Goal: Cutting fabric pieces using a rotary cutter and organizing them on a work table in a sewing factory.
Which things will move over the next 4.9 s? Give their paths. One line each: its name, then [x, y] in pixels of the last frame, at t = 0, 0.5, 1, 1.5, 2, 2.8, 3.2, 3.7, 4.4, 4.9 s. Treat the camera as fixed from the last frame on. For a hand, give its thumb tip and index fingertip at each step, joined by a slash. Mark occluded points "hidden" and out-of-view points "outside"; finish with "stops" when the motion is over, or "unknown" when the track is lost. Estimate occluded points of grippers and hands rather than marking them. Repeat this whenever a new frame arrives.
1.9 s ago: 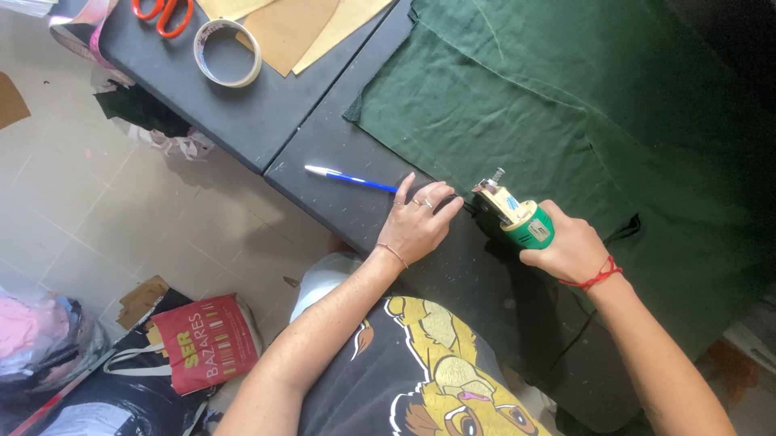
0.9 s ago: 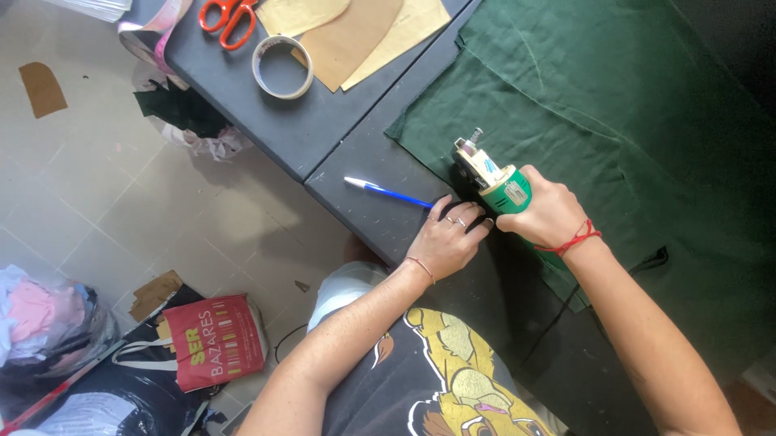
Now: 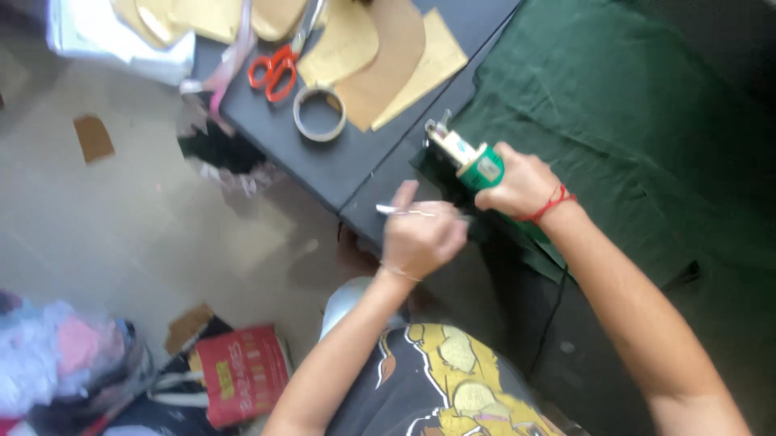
green electric rotary cutter: [480, 168] [428, 214] [422, 231] [423, 202] [438, 172] [463, 137] [485, 204] [561, 273] [635, 373] [668, 314]
thin green fabric strip: [503, 242] [407, 148] [387, 178] [396, 176] [395, 175] [324, 134] [203, 170] hidden hidden hidden
small tapered green fabric piece: [570, 176] [570, 176] [570, 176] [570, 176] [570, 176] [570, 176] [570, 176] [570, 176] [552, 200] [477, 160]
left hand: [461, 219]/[452, 218] [393, 152]/[400, 142] [469, 135]/[486, 145] [424, 150]/[432, 133] [407, 155]/[413, 146] [303, 137]/[305, 128] [137, 141]/[134, 138] [242, 194]/[248, 194] [474, 141]/[466, 122] [607, 252]/[607, 236]
right hand: [478, 202]/[493, 164] [397, 211]/[434, 219] [391, 221]/[427, 239] [396, 180]/[430, 212] [410, 146]/[450, 185] [420, 121]/[457, 147] [472, 201]/[474, 212] [534, 274]/[559, 275] [611, 361]/[627, 373] [648, 298]/[657, 317]

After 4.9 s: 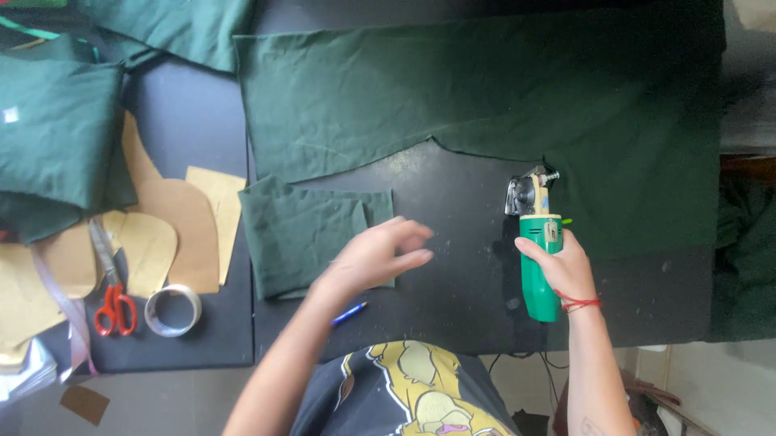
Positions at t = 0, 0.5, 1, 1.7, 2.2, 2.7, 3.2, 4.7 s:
green electric rotary cutter: [540, 236] [550, 196] [547, 145] [537, 57] [561, 50] [589, 104] [570, 98] [462, 108]
left hand: [429, 257]/[429, 236] [497, 161]/[506, 153] [496, 159]/[502, 153] [502, 156]/[503, 146] [507, 142]/[513, 138] [496, 144]/[510, 140] [500, 149]/[509, 146] [495, 159]/[505, 156]
right hand: [511, 241]/[540, 239] [521, 199]/[552, 200] [518, 149]/[551, 150] [507, 67]/[535, 66] [553, 77]/[561, 39] [606, 130]/[584, 95] [587, 119]/[559, 88] [486, 127]/[457, 101]

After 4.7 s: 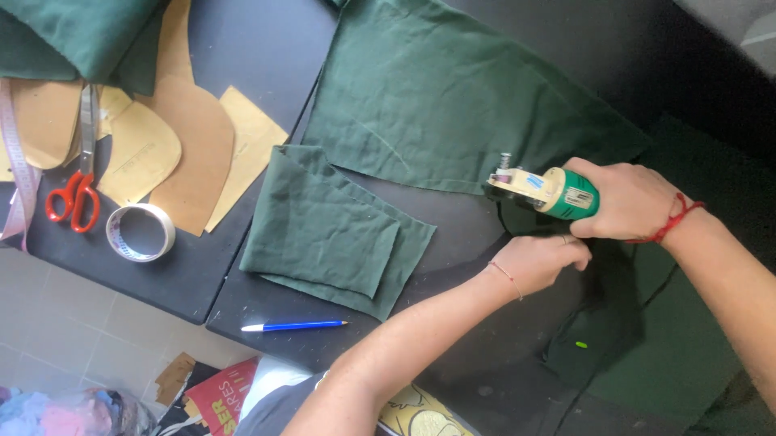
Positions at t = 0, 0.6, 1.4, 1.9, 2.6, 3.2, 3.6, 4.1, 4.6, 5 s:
green electric rotary cutter: [567, 194] [602, 242] [608, 322] [560, 253] [499, 190] [439, 167] [441, 211] [409, 203] [396, 144] [393, 144]
large green fabric panel: [449, 103] [463, 107] [441, 116] [434, 98] stops
green fabric offcut with a wide end: [552, 240] [520, 246] [514, 247] [484, 259] [497, 269] [485, 292] [320, 223] [293, 209] [326, 189] [316, 225]
left hand: [562, 260]/[576, 265] [345, 127]/[300, 97] [506, 270]/[516, 236] [473, 267]/[471, 260] [479, 276]/[474, 271] [463, 301]/[461, 289] [322, 235]/[310, 229] [335, 186]/[346, 182] [336, 194]/[339, 189] [291, 169]/[294, 163]
right hand: [582, 232]/[565, 181] [600, 281]/[604, 229] [596, 352]/[608, 309] [558, 290]/[561, 241] [505, 228]/[504, 182] [437, 205]/[446, 156] [422, 244]/[452, 204] [384, 229]/[422, 197] [372, 180]/[405, 138] [375, 178]/[404, 136]

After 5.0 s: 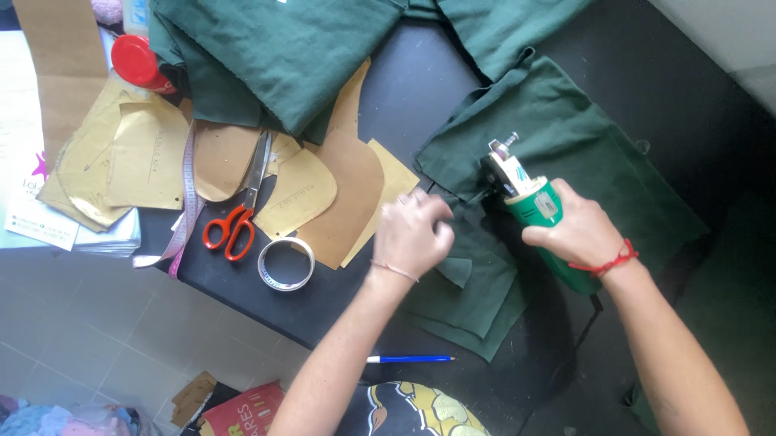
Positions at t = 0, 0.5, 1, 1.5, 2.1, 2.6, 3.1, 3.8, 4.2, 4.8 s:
green electric rotary cutter: [535, 206] [550, 290] outside outside outside outside outside outside outside outside
large green fabric panel: [570, 157] [582, 181] [563, 181] [566, 286] [553, 314] [554, 322] [554, 322] [554, 322] [569, 329] [623, 372]
left hand: [444, 222]/[448, 217] [465, 135]/[491, 120] [616, 329]/[640, 305] [556, 424]/outside outside outside outside outside [589, 403]/[624, 391] outside
right hand: [520, 235]/[539, 199] [533, 313]/[555, 273] outside outside outside outside outside outside outside outside

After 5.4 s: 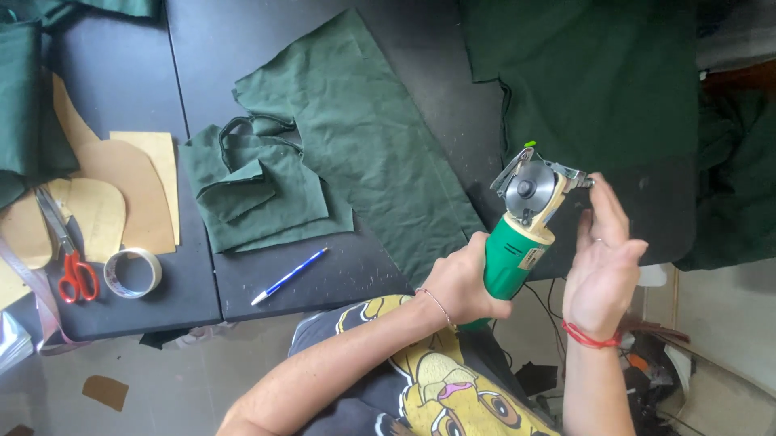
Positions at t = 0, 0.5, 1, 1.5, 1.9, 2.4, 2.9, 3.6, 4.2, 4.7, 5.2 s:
green electric rotary cutter: [519, 246] [517, 246] [516, 247] [516, 247] [517, 244] [517, 248] [518, 249] [543, 258] [512, 308] [492, 268] [480, 232]
left hand: [509, 309]/[489, 252] [510, 311]/[486, 254] [510, 312]/[485, 255] [511, 313]/[487, 252] [508, 310]/[487, 250] [509, 315]/[488, 253] [511, 316]/[488, 252] [492, 325]/[485, 275] [442, 253]/[441, 252] [439, 253]/[449, 253] [439, 256]/[450, 254]
right hand: [643, 246]/[597, 184] [628, 228]/[587, 189] [618, 226]/[587, 187] [617, 223]/[588, 187] [614, 226]/[591, 193] [613, 224]/[590, 190] [615, 222]/[590, 191] [514, 274]/[518, 256] [496, 331]/[515, 312] [476, 289]/[498, 273] [462, 251]/[485, 235]

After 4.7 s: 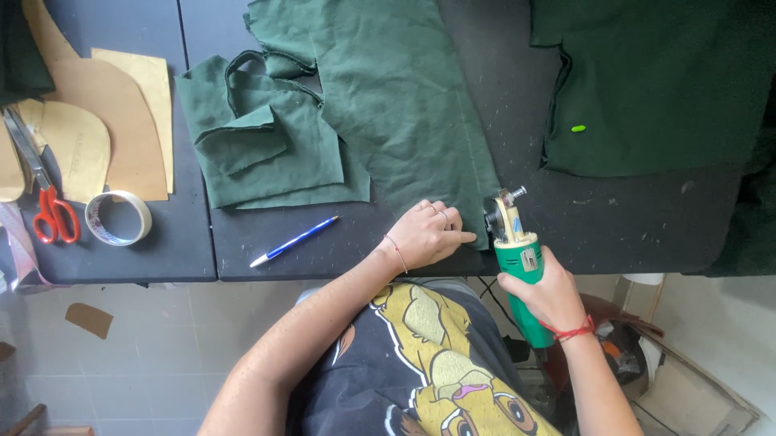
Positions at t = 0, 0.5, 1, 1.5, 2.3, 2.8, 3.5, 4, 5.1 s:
green electric rotary cutter: [518, 259] [513, 220] [505, 177] [491, 117] [492, 43] outside outside outside outside
large green fabric panel: [398, 103] [398, 103] [398, 103] [398, 103] [386, 86] [371, 75] stops
left hand: [464, 236]/[474, 237] [462, 238]/[474, 238] [462, 235]/[469, 237] [464, 242]/[468, 240] [460, 144]/[453, 139] [465, 125]/[484, 97] [463, 125]/[488, 96] [381, 27]/outside [376, 25]/outside
right hand: [499, 280]/[522, 264] [491, 239]/[516, 223] [479, 198]/[508, 181] [468, 146]/[493, 131] [472, 79]/[496, 61] [495, 34]/outside [415, 17]/outside outside outside

